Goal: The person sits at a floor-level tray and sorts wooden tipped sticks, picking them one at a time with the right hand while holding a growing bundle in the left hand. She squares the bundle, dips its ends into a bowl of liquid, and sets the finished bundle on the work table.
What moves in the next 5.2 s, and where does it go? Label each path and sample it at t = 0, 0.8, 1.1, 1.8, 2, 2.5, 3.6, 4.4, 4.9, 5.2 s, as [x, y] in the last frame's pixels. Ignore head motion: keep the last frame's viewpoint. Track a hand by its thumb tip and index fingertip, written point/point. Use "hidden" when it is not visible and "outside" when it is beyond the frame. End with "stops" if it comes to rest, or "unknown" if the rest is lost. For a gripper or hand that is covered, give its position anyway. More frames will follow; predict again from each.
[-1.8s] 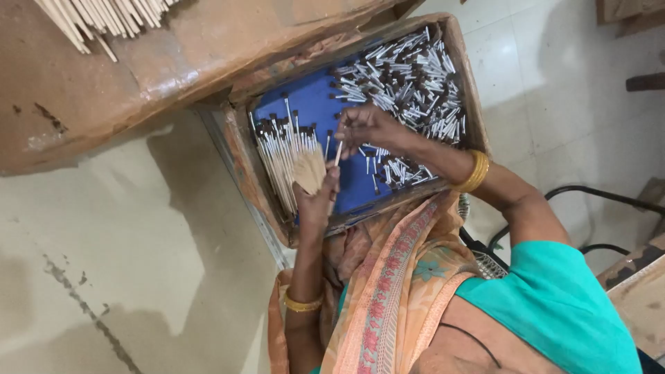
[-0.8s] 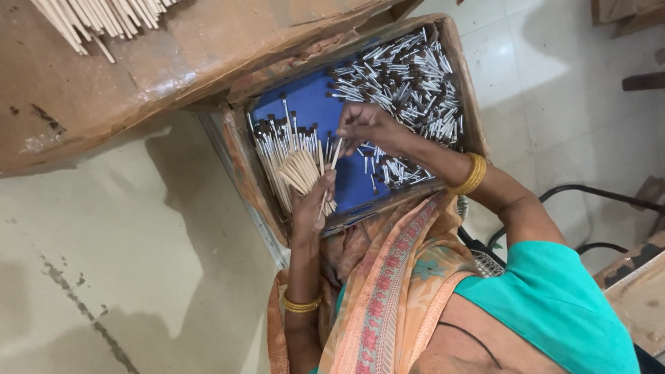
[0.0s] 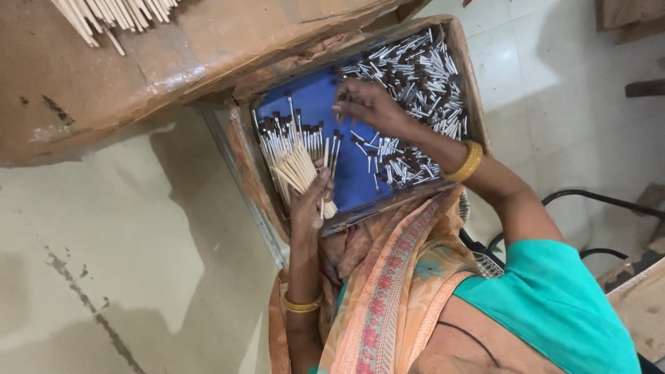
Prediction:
bundle of plain wooden sticks: [300, 176] [311, 187] [297, 172] [307, 173] [309, 171] [301, 185] [314, 186] [301, 172] [346, 175] [311, 171]
wooden stick with dark brush tip: [326, 156] [338, 175] [338, 175] [338, 175] [338, 175] [338, 175] [338, 175] hidden hidden hidden
wooden stick with dark brush tip: hidden hidden hidden [342, 146] [345, 148] [356, 170] stops
left hand: [326, 173]/[325, 163] [322, 189]/[320, 180] [318, 173]/[315, 171] [329, 168]/[336, 158] [337, 169]/[338, 164] [318, 188]/[307, 176] [325, 189]/[322, 183] [332, 171]/[332, 169] [338, 187]/[337, 173] [319, 181]/[313, 162]
right hand: [338, 106]/[338, 103] [356, 95]/[348, 79] [363, 99]/[349, 83] [352, 110]/[351, 111] [349, 120]/[349, 121] [313, 102]/[321, 92] [346, 116]/[342, 105] [341, 128]/[340, 130] [363, 99]/[357, 87] [363, 91]/[358, 88]

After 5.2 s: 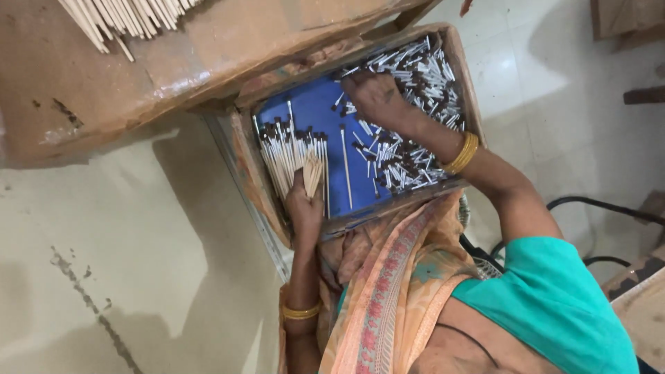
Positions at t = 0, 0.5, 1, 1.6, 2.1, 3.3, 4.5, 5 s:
bundle of plain wooden sticks: [312, 176] [305, 172] [306, 178] [296, 189] [304, 178] [296, 172] [329, 188] [310, 181]
wooden stick with dark brush tip: hidden [323, 161] [340, 160] [325, 167] hidden hidden hidden hidden
left hand: [319, 186]/[313, 167] [325, 178]/[318, 166] [331, 178]/[334, 169] [311, 190]/[312, 186] [330, 177]/[331, 165] [321, 173]/[321, 163] [326, 188]/[323, 174] [319, 194]/[319, 188]
right hand: [362, 97]/[357, 94] [342, 101]/[337, 96] [349, 130]/[351, 129] [351, 93]/[344, 76] [346, 105]/[343, 110] [336, 108]/[340, 103] [335, 135]/[339, 136] [359, 80]/[350, 74]

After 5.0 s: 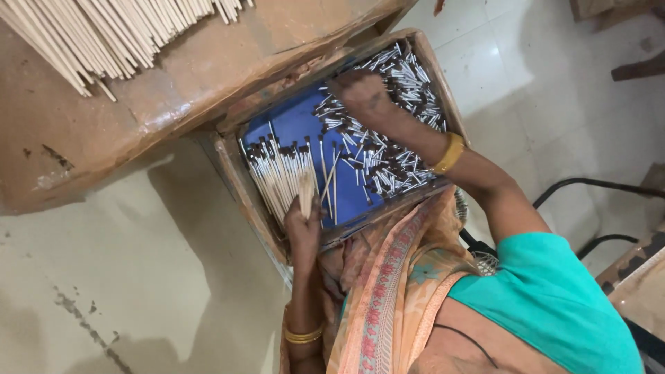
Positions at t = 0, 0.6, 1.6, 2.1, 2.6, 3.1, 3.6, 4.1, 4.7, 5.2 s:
bundle of plain wooden sticks: [306, 193] [301, 187] [298, 187] [302, 190] [310, 202] [295, 191] [305, 194] [334, 202] [299, 195] [305, 187]
left hand: [316, 205]/[315, 199] [330, 184]/[330, 181] [326, 185]/[320, 174] [324, 187]/[328, 178] [319, 201]/[316, 193] [322, 185]/[322, 176] [323, 189]/[328, 180] [333, 197]/[331, 189] [319, 193]/[314, 192] [331, 184]/[333, 173]
right hand: [346, 91]/[337, 87] [338, 137]/[337, 142] [338, 118]/[339, 115] [343, 128]/[343, 132] [328, 121]/[327, 115] [330, 125]/[331, 129] [340, 132]/[340, 134] [337, 147]/[340, 148] [362, 89]/[352, 86] [346, 130]/[346, 130]

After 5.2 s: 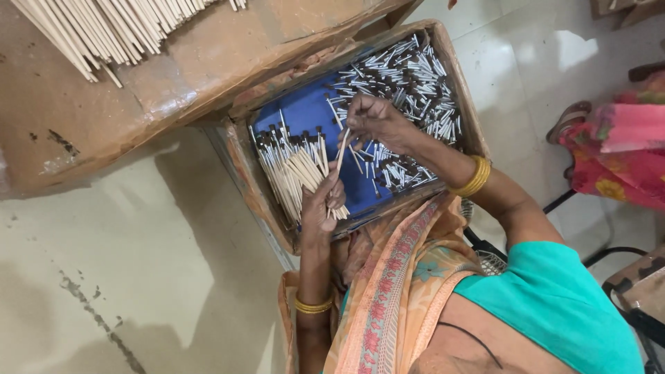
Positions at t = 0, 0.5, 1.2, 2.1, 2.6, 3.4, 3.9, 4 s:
bundle of plain wooden sticks: [308, 178] [305, 183] [312, 193] [298, 180] [310, 181] [301, 184] [331, 190] [310, 197]
left hand: [334, 175]/[336, 164] [335, 180]/[332, 169] [313, 196]/[316, 185] [326, 178]/[327, 165] [335, 180]/[336, 171] [327, 182]/[328, 167] [327, 196]/[326, 184] [319, 199]/[318, 188]
right hand: [351, 121]/[351, 121] [345, 131]/[345, 131] [334, 147]/[340, 149] [340, 121]/[339, 122] [341, 139]/[343, 144] [340, 125]/[338, 129] [339, 147]/[342, 146] [353, 127]/[346, 115]

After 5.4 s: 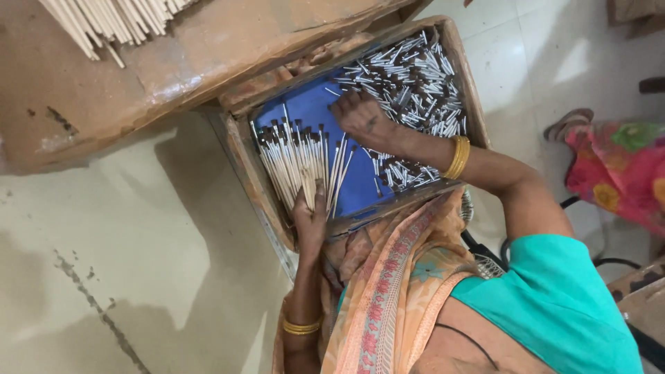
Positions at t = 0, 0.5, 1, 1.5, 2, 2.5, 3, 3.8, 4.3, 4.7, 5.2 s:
bundle of plain wooden sticks: [309, 189] [301, 186] [333, 186] [308, 197] [306, 188] [295, 195] [303, 184] [287, 186] [301, 177] [304, 190] [298, 177]
left hand: [322, 188]/[321, 179] [326, 183]/[330, 170] [331, 197]/[328, 177] [325, 196]/[328, 193] [331, 187]/[333, 178] [310, 194]/[312, 187] [326, 183]/[328, 175] [307, 186]/[307, 182] [328, 175]/[330, 166] [312, 193]/[312, 183] [321, 179]/[322, 173]
right hand: [350, 114]/[341, 101] [341, 131]/[339, 133] [354, 135]/[362, 129] [330, 143]/[327, 137] [340, 145]/[342, 146] [320, 110]/[317, 102] [337, 140]/[335, 143] [335, 102]/[333, 85] [337, 129]/[339, 129] [336, 109]/[333, 113] [334, 105]/[338, 102]

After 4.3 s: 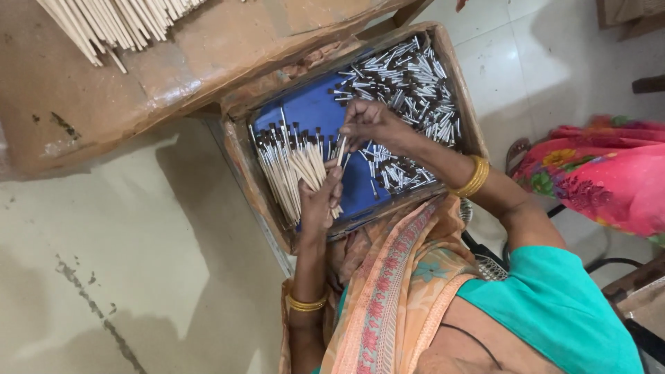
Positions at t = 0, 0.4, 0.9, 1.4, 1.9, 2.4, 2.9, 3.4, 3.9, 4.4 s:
bundle of plain wooden sticks: [311, 173] [313, 188] [308, 174] [320, 174] [303, 181] [311, 177] [309, 189] [315, 178] [313, 178] [323, 185]
left hand: [337, 171]/[339, 163] [321, 190]/[321, 181] [330, 176]/[331, 170] [334, 175]/[334, 167] [321, 182]/[321, 176] [337, 177]/[337, 167] [317, 193]/[319, 183] [321, 188]/[318, 171] [333, 179]/[342, 173] [324, 187]/[327, 180]
right hand: [346, 126]/[349, 126] [344, 108]/[341, 113] [343, 103]/[348, 100] [341, 128]/[344, 131] [334, 110]/[339, 106] [344, 130]/[346, 133] [351, 108]/[348, 81] [347, 90]/[341, 85] [352, 124]/[352, 128] [350, 120]/[342, 119]

